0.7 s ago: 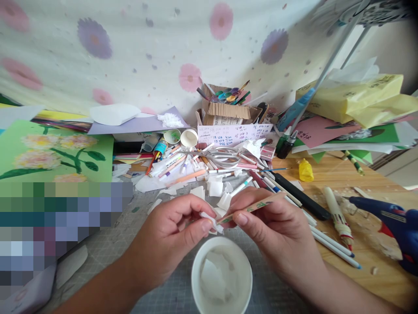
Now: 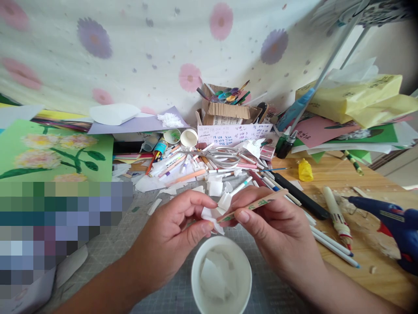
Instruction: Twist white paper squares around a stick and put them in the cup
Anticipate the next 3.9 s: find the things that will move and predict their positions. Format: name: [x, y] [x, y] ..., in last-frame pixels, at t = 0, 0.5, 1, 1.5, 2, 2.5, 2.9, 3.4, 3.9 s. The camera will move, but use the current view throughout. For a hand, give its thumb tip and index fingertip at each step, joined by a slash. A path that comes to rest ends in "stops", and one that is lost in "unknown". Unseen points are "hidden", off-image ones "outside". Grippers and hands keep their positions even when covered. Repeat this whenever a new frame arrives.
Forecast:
wooden stick with green print: [251, 206] [252, 200] [254, 204] [258, 203] [257, 201] [255, 206] [260, 209] [261, 209] [263, 211]
layered stack of white paper squares: [212, 221] [214, 224] [216, 230] [215, 227] [215, 226] [212, 227] [213, 227] [214, 224] [214, 224]
left hand: [216, 221]/[216, 211] [221, 230]/[225, 209] [221, 226]/[216, 228] [215, 235]/[221, 214] [219, 230]/[220, 239] [213, 224]/[204, 228] [215, 225]/[205, 227] [216, 228]/[210, 227] [215, 227]/[210, 226]
right hand: [239, 214]/[239, 216] [240, 205]/[239, 207] [241, 210]/[238, 210] [241, 210]/[240, 213] [246, 203]/[243, 205] [243, 215]/[239, 208] [244, 217]/[241, 209] [245, 219]/[242, 214] [243, 220]/[236, 223]

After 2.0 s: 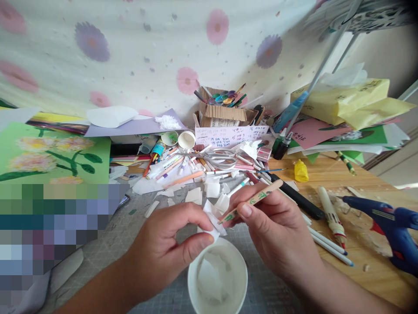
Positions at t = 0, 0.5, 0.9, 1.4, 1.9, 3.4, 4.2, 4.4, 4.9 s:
wooden stick with green print: [251, 201] [249, 207] [253, 209] [255, 209] [256, 212] stops
left hand: [215, 231]/[216, 240] [210, 226]/[200, 229] [212, 226]/[201, 228] [213, 229]/[207, 229] [211, 228]/[207, 227] [213, 232]/[207, 236] [213, 232]/[207, 235] [213, 232]/[207, 238] [212, 227]/[209, 235]
right hand: [240, 204]/[237, 206] [237, 215]/[234, 209] [239, 217]/[235, 210] [239, 220]/[236, 214] [237, 220]/[230, 224] [242, 222]/[236, 228] [240, 221]/[232, 224] [240, 221]/[232, 223] [235, 222]/[228, 229]

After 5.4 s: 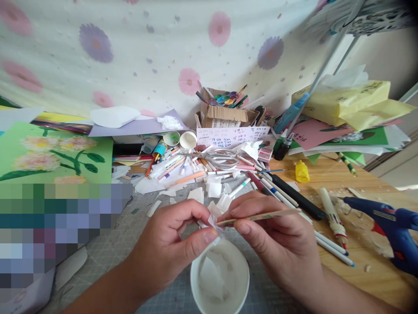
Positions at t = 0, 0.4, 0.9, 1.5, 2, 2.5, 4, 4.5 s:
wooden stick with green print: [259, 216] [258, 212] [285, 185] [258, 220] [254, 236] outside [250, 192] [250, 202]
layered stack of white paper squares: [213, 227] [211, 225] [201, 218] [210, 231] [198, 206] [205, 206] [206, 215] [208, 217]
thin white paper square: hidden hidden [241, 215] [248, 268] outside outside hidden hidden
thin white paper square: hidden hidden hidden [214, 215] [225, 264] [225, 264] hidden hidden
left hand: [213, 229]/[211, 235] [206, 217]/[206, 233] [194, 211]/[191, 227] [207, 218]/[210, 234] [192, 203]/[193, 215] [200, 208]/[205, 208] [205, 218]/[205, 215] [207, 219]/[207, 218]
right hand: [233, 221]/[231, 228] [231, 219]/[231, 222] [279, 188]/[278, 188] [229, 226]/[226, 234] [241, 255]/[241, 260] outside [237, 201]/[232, 195] [231, 211]/[226, 214]

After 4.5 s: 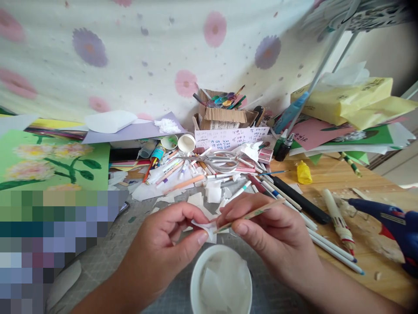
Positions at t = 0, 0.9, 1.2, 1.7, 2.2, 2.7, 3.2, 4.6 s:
wooden stick with green print: [250, 215] [245, 214] [245, 215] [245, 215] [244, 216] [245, 223] [250, 219] [284, 195]
left hand: [206, 230]/[206, 229] [208, 234]/[207, 239] [208, 233]/[205, 239] [210, 233]/[207, 234] [212, 236]/[207, 235] [209, 232]/[207, 228] [209, 239]/[209, 220] [199, 222]/[201, 222]
right hand: [230, 225]/[225, 229] [234, 221]/[227, 217] [233, 226]/[226, 223] [233, 223]/[226, 220] [233, 224]/[226, 226] [224, 231]/[223, 242] [227, 226]/[228, 238] [277, 196]/[281, 201]

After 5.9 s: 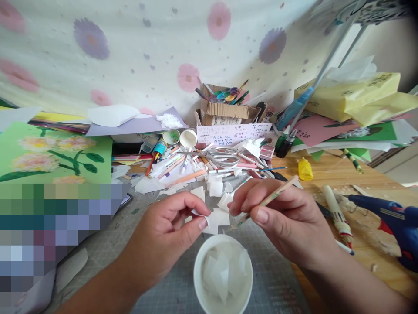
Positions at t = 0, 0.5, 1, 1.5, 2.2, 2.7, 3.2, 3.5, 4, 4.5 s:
wooden stick with green print: [266, 201] [253, 215] [260, 203] [250, 210] [259, 208] [256, 211] [254, 211] [256, 211] [256, 211] [254, 213]
left hand: [207, 218]/[207, 219] [209, 208]/[204, 211] [212, 222]/[212, 232] [208, 221]/[208, 229] [214, 221]/[211, 234] [214, 221]/[208, 236] [215, 220]/[211, 235] [215, 220]/[211, 235] [214, 222]/[210, 236] [214, 223]/[210, 235]
right hand: [251, 212]/[246, 216] [232, 229]/[228, 240] [247, 216]/[244, 210] [236, 220]/[230, 224] [246, 220]/[237, 215] [241, 221]/[232, 224] [237, 222]/[228, 225] [239, 219]/[231, 224] [238, 221]/[230, 227] [234, 222]/[227, 231]

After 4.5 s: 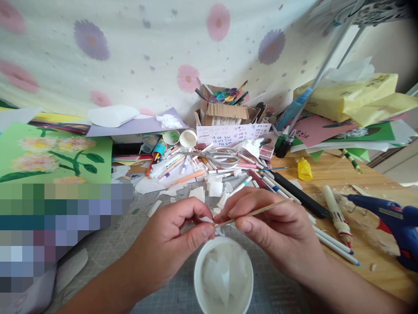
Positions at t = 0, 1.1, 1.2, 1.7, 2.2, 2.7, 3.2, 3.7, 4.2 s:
left hand: [214, 223]/[210, 234] [211, 225]/[210, 234] [211, 225]/[210, 235] [212, 223]/[211, 236] [212, 225]/[211, 237] [212, 223]/[210, 238] [213, 225]/[212, 235] [215, 230]/[211, 230] [215, 233]/[215, 220]
right hand: [233, 222]/[226, 231] [237, 222]/[228, 230] [234, 224]/[226, 231] [235, 227]/[225, 232] [236, 226]/[228, 231] [236, 225]/[226, 231] [232, 224]/[225, 233] [227, 225]/[225, 234] [227, 229]/[225, 239]

